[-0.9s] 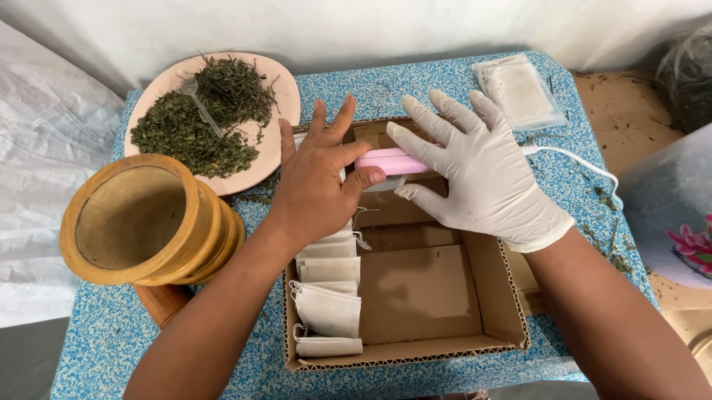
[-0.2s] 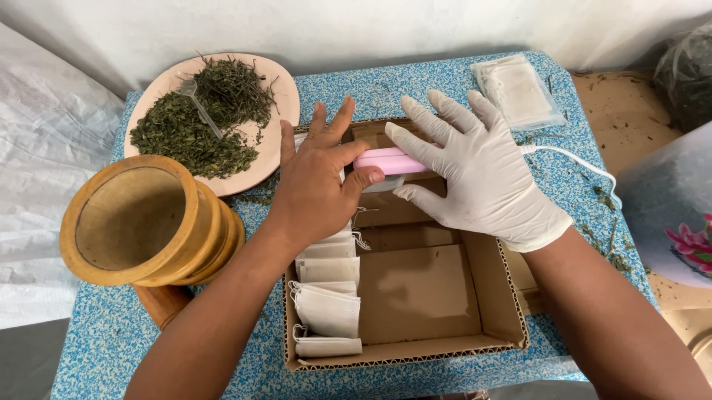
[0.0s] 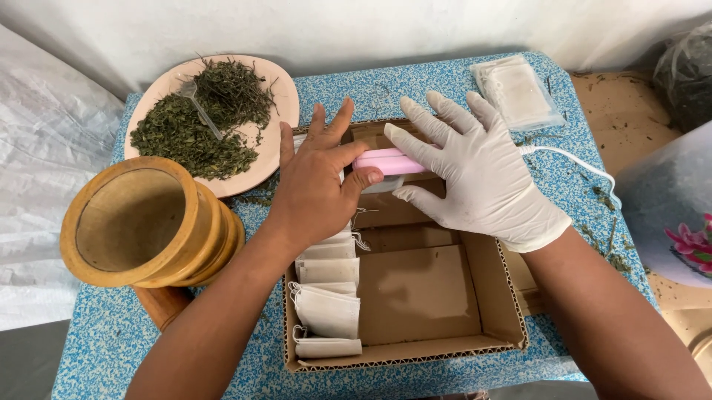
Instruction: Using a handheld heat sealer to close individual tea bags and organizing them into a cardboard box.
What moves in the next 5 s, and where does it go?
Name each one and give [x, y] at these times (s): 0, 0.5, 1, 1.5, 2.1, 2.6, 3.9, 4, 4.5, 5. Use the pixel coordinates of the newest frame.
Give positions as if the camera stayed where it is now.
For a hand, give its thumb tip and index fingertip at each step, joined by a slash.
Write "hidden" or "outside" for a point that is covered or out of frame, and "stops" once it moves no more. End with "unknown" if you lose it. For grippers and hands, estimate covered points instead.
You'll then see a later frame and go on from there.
right hand: [399, 190]/[391, 132] [400, 193]/[391, 131] [402, 195]/[391, 130] [400, 195]/[390, 132] [401, 195]/[390, 133] [406, 178]/[411, 150] [398, 179]/[392, 126] stops

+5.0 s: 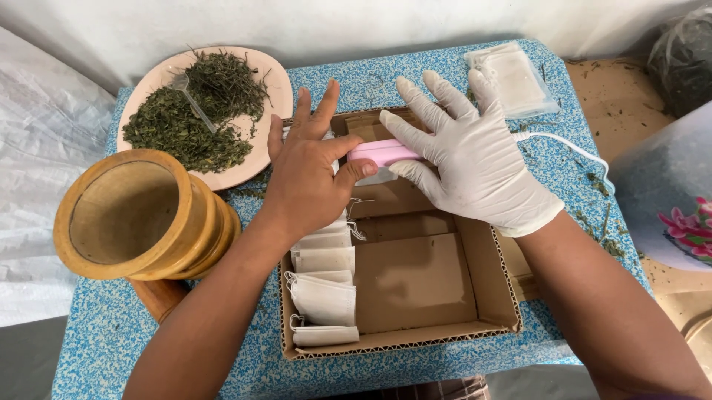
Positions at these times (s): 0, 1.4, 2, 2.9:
pink handheld heat sealer: [402, 151] [406, 151] [409, 137] [567, 154]
left hand: [375, 165]/[368, 154] [379, 163]/[367, 140] [378, 159]/[362, 106] [497, 148]/[538, 104]
right hand: [393, 167]/[386, 117] [421, 153]/[404, 133] [424, 148]/[404, 101] [555, 176]/[582, 118]

